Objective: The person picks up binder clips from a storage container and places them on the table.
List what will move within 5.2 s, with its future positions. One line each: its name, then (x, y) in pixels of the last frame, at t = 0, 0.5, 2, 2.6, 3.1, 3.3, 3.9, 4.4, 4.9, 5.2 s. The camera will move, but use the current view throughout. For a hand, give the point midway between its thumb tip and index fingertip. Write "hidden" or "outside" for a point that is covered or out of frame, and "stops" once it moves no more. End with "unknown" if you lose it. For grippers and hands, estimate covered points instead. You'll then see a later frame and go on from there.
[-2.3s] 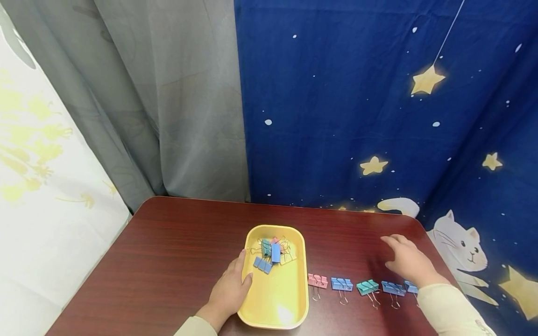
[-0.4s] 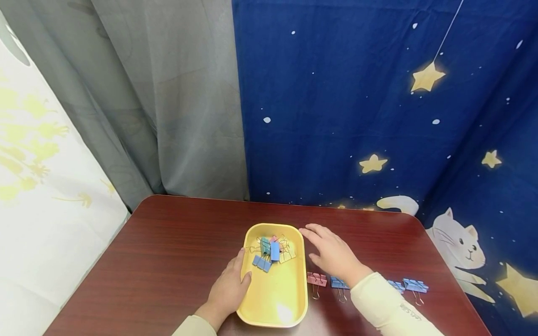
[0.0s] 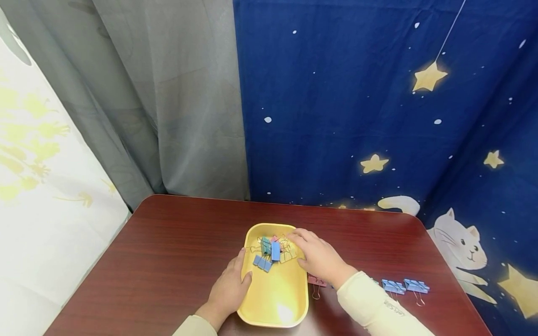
right hand: (288, 248) (276, 250) (263, 248) (264, 245) (264, 246) (264, 246) (265, 245) (267, 251) (266, 259) (267, 265)

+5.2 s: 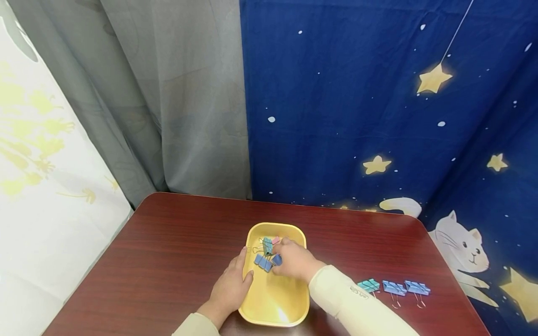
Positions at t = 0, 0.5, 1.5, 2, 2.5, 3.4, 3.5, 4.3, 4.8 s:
blue binder clip: (277, 259) (278, 261) (294, 259) (301, 263) (309, 268) (320, 283) (321, 287) (321, 304) (319, 312)
right hand: (268, 265) (269, 264) (284, 263) (291, 266) (299, 271) (311, 289) (311, 291) (310, 314) (309, 321)

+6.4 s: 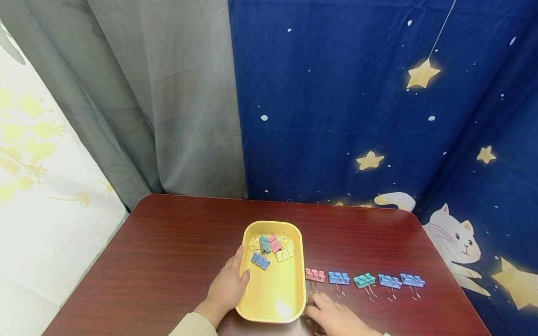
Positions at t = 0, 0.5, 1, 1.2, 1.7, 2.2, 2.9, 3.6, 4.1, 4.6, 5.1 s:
right hand: (297, 329) (296, 329) (295, 329) (295, 331) (297, 329) (307, 321) (305, 281) (279, 265) (267, 259) (259, 259) (253, 261)

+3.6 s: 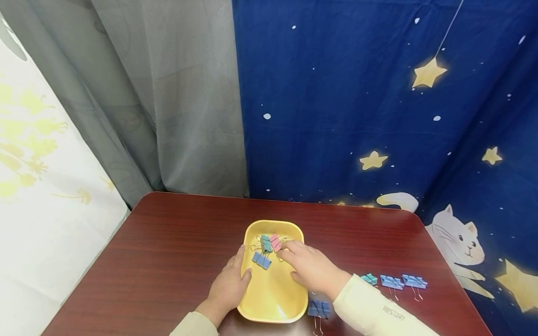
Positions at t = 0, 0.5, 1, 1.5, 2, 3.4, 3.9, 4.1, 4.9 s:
right hand: (281, 265) (269, 259) (260, 259) (254, 260) (252, 261) (253, 264) (252, 266) (252, 266) (251, 271)

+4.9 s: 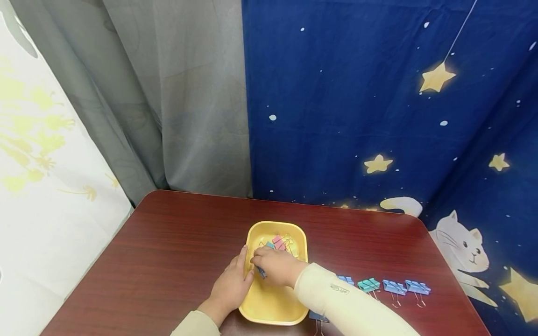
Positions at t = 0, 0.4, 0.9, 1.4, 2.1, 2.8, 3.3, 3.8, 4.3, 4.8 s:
blue binder clip: (261, 271) (264, 268) (269, 262) (289, 254) (314, 258) (334, 269) (338, 280) (341, 294) (341, 306) (342, 310)
right hand: (253, 271) (255, 268) (260, 261) (278, 253) (304, 257) (325, 270) (329, 282) (332, 296) (333, 308) (337, 312)

